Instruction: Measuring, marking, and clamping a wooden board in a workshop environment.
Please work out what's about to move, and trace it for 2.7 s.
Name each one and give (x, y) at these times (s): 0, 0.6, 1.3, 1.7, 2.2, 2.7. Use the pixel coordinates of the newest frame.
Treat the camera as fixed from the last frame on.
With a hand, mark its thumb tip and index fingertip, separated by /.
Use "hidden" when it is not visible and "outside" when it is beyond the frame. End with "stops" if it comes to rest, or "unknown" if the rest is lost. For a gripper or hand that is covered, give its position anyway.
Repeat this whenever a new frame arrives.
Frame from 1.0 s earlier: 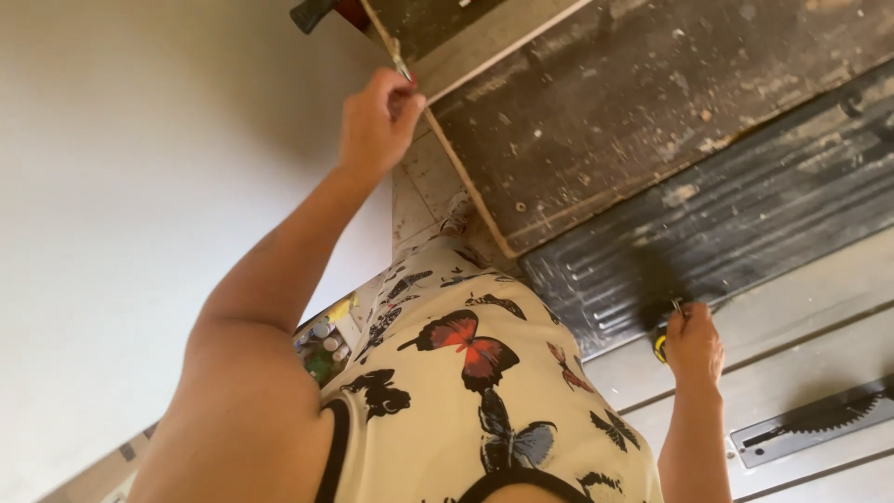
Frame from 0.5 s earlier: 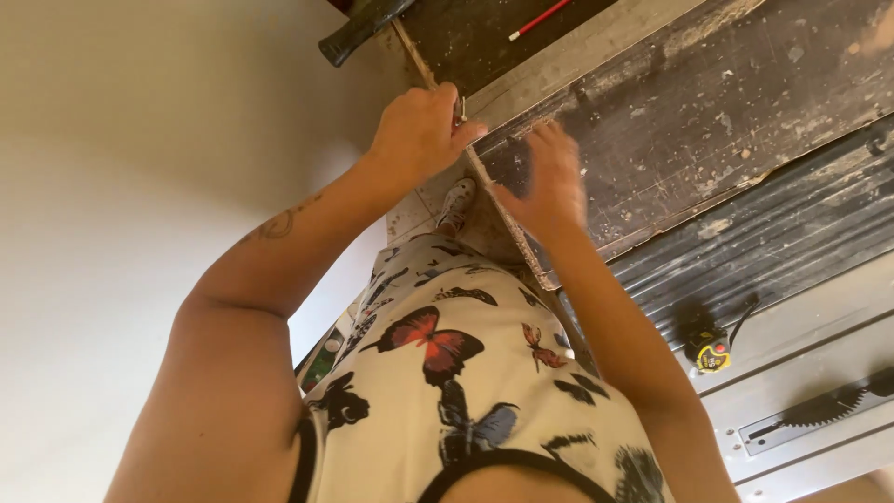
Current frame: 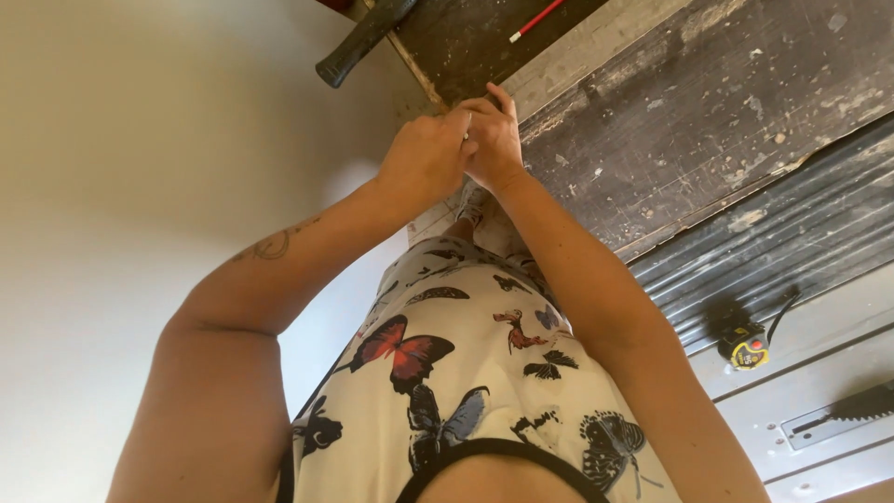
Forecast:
small metal screw clamp: (465, 136) hidden hidden (446, 138) (427, 142) (453, 133)
left hand: (468, 147)/(460, 137) (458, 144)/(464, 147) (491, 173)/(471, 168) (448, 151)/(454, 139) (453, 144)/(448, 148) (471, 149)/(453, 156)
right hand: (463, 131)/(452, 136) (452, 139)/(445, 132) (431, 148)/(435, 141) (434, 146)/(434, 134) (427, 153)/(432, 147) (527, 196)/(515, 139)

